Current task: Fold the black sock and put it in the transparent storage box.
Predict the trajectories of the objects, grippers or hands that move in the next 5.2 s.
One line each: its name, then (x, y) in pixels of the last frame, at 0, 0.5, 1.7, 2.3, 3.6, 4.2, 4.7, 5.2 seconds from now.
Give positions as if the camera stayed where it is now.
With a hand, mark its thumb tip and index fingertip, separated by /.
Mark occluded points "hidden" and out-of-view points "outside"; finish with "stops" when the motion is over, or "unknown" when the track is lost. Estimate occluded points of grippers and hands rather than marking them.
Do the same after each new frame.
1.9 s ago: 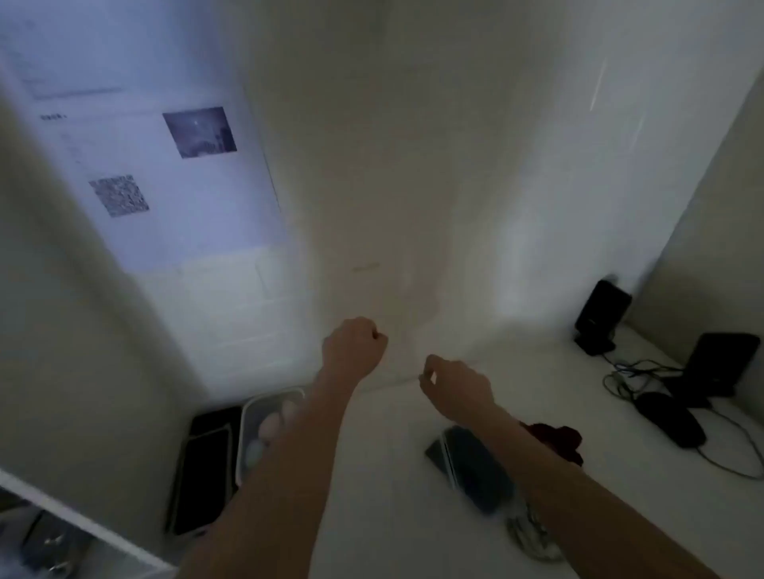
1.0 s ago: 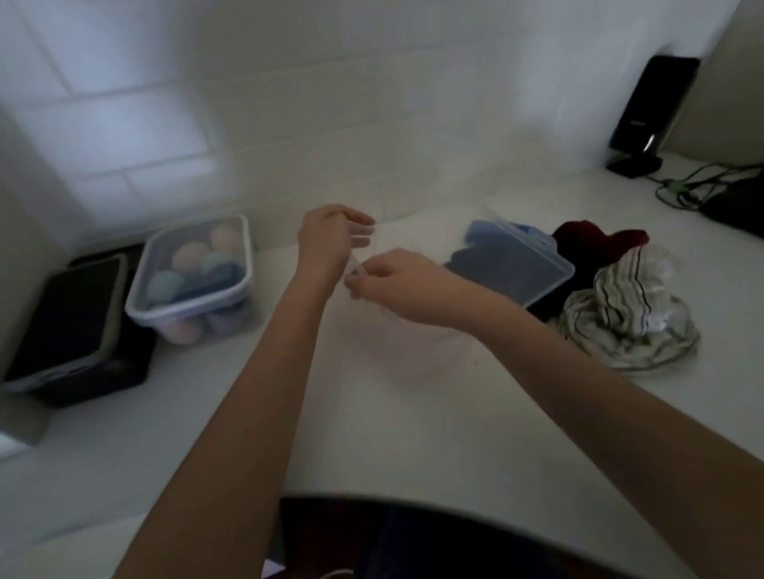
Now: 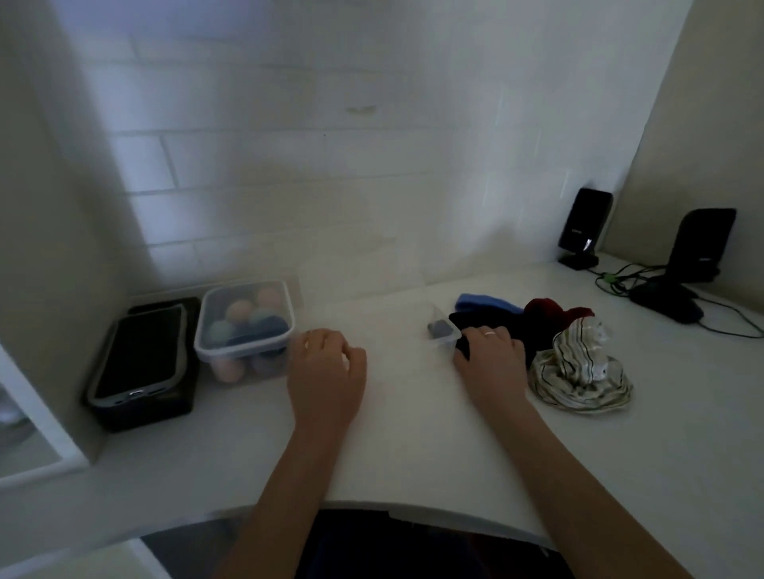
black sock: (477, 334) (467, 280) (360, 276) (358, 289) (365, 290) (362, 343) (354, 358) (351, 360)
left hand: (346, 351)/(344, 364) (360, 339)/(367, 311) (352, 274)/(357, 274) (340, 273)/(353, 269) (361, 301)/(355, 283) (321, 320)/(355, 288) (323, 322)/(342, 322) (329, 325)/(344, 323)
right hand: (459, 340)/(464, 331) (482, 274)/(473, 270) (364, 275)/(351, 262) (375, 286)/(360, 287) (366, 269)/(366, 282) (358, 335)/(365, 324) (348, 352)/(350, 342) (350, 369)/(331, 344)

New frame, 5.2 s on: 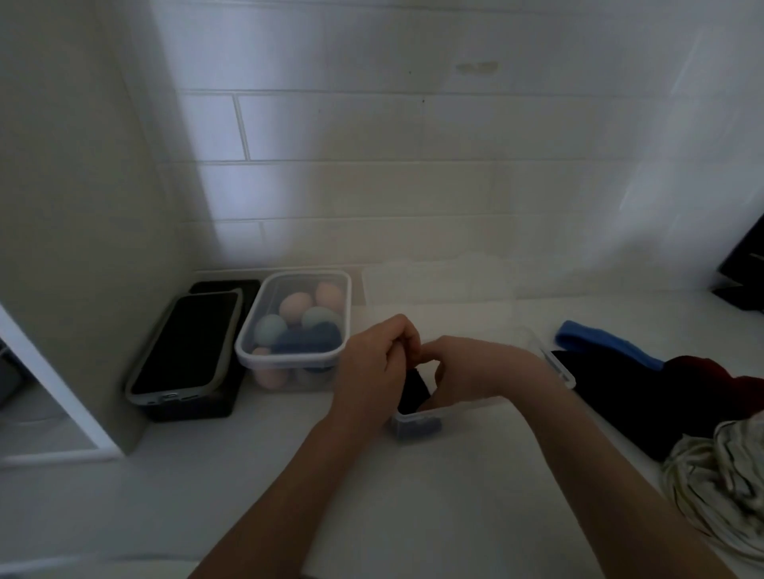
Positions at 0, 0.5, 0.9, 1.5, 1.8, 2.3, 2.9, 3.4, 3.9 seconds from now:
black sock: (615, 402) (615, 402) (615, 402) (617, 410) (616, 398) (559, 292) (467, 292) (473, 266) (440, 296)
left hand: (392, 347)/(412, 351) (394, 351)/(413, 355) (390, 358)/(417, 356) (386, 344)/(429, 323) (393, 337)/(436, 329) (453, 331)/(474, 298) (461, 313)/(470, 293) (427, 278)/(405, 291) (431, 284)/(444, 276)
right hand: (410, 403)/(392, 363) (426, 397)/(402, 356) (527, 344)/(525, 333) (540, 380)/(538, 362) (539, 348)/(541, 345) (546, 238)/(560, 237) (487, 251)/(502, 238) (459, 288)/(460, 269) (457, 298)/(449, 290)

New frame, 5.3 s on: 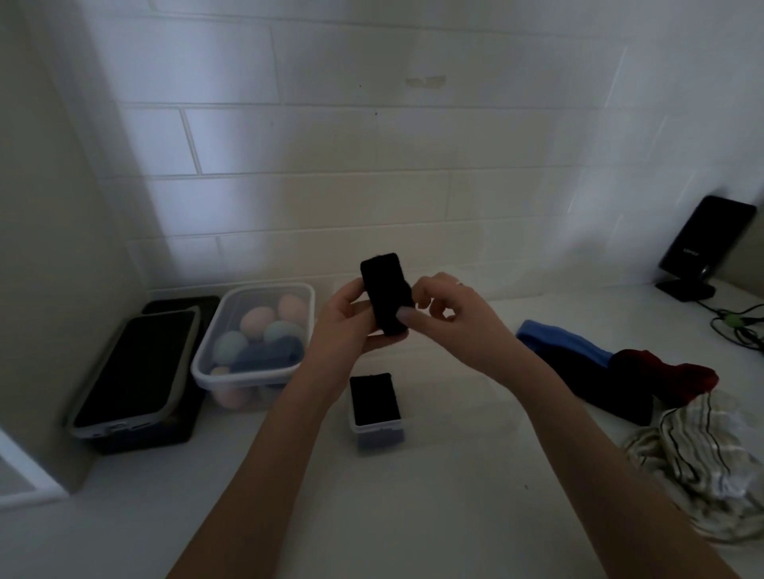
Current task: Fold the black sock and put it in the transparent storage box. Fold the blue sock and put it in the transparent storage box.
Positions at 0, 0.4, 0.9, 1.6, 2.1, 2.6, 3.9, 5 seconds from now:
black sock: (387, 293) (400, 298) (407, 308) (431, 335) (417, 407) (412, 414) (412, 404) (412, 404)
black sock: (594, 383) (594, 383) (594, 383) (594, 383) (594, 383) (594, 383) (573, 384) (469, 313)
left hand: (391, 302)/(398, 276) (398, 308)/(409, 287) (405, 295)/(421, 297) (404, 296)/(415, 310) (396, 369)/(394, 377) (405, 387)/(394, 384) (380, 369)/(406, 365) (467, 336)/(465, 289)
right hand: (396, 311)/(412, 314) (403, 291)/(416, 318) (411, 286)/(403, 279) (417, 295)/(436, 291) (417, 382)/(406, 377) (421, 412)/(395, 391) (534, 373)/(520, 345) (491, 242)/(489, 229)

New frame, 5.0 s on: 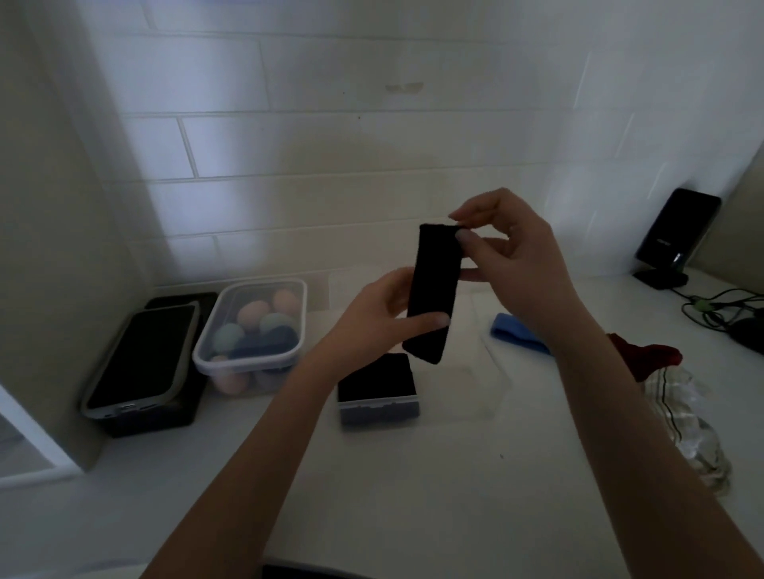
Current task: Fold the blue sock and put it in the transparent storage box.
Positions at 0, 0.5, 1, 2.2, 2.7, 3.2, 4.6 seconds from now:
black sock: (434, 293) (409, 304) (405, 288) (389, 282) (387, 311) (398, 318) (409, 320)
left hand: (444, 319)/(442, 277) (410, 308)/(418, 295) (389, 288)/(406, 294) (394, 294)/(408, 297) (387, 292)/(410, 294) (410, 327)/(382, 314) (394, 299)/(396, 294)
right hand: (462, 233)/(458, 220) (413, 295)/(402, 272) (410, 279)/(392, 269) (402, 285)/(392, 256) (410, 302)/(385, 277) (415, 289)/(405, 284) (403, 301)/(408, 293)

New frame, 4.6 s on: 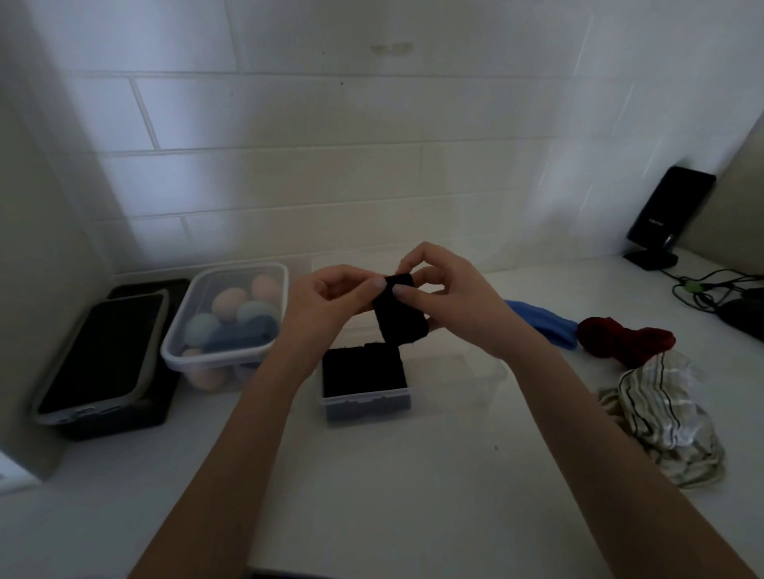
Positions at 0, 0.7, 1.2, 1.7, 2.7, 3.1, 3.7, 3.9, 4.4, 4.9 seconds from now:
black sock: (400, 309) (399, 317) (429, 364) (421, 372) (418, 372) (418, 373) (425, 375) stops
blue sock: (543, 324) (543, 324) (543, 324) (543, 324) (543, 324) (543, 324) (514, 316) (508, 320) (506, 276) (430, 267)
left hand: (383, 285)/(385, 279) (386, 293)/(386, 274) (385, 336)/(368, 353) (395, 372)/(401, 361) (395, 376)/(413, 369) (397, 377)/(412, 370) (385, 328)/(386, 342) (379, 323)/(382, 340) (387, 309)/(389, 320) (432, 270)/(431, 262)
right hand: (392, 287)/(398, 279) (394, 292)/(400, 279) (430, 335)/(418, 339) (429, 363)/(409, 347) (408, 376)/(393, 363) (409, 381)/(391, 361) (494, 313)/(491, 293) (488, 322)/(479, 318) (509, 245)/(501, 226) (463, 243)/(444, 225)

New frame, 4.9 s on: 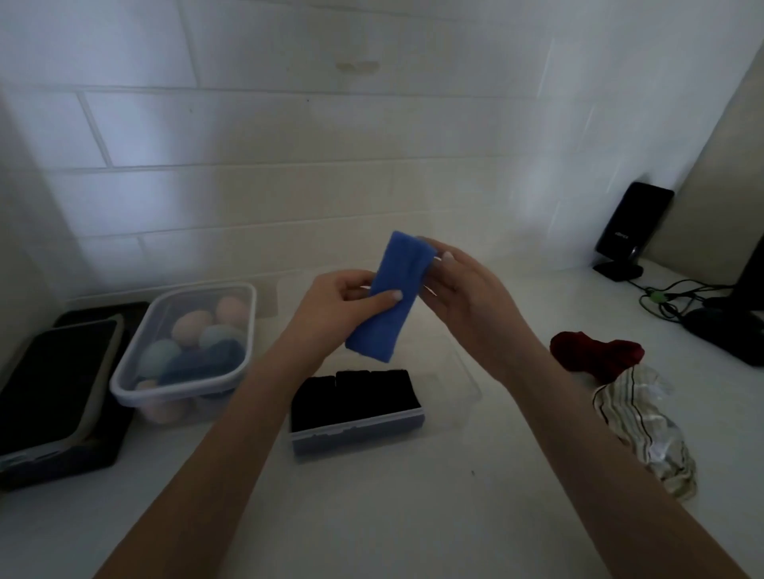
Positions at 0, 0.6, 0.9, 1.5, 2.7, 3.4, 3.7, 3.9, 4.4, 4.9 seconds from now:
blue sock: (392, 296) (387, 314) (386, 320) (384, 306) (439, 368) (432, 389) (428, 393) (427, 393) (435, 389) (435, 389)
left hand: (403, 290)/(402, 282) (383, 297)/(395, 283) (377, 301)/(395, 280) (385, 312)/(366, 298) (409, 337)/(406, 323) (406, 361)/(409, 357) (397, 383)/(408, 383) (396, 386)/(404, 387) (392, 348)/(408, 345) (381, 325)/(392, 326)
right hand: (433, 261)/(415, 243) (400, 300)/(388, 285) (406, 310)/(384, 280) (422, 291)/(398, 289) (431, 340)/(429, 338) (429, 383)/(413, 368) (420, 385)/(406, 375) (411, 383)/(407, 373) (421, 351)/(410, 343) (539, 350)/(526, 341)

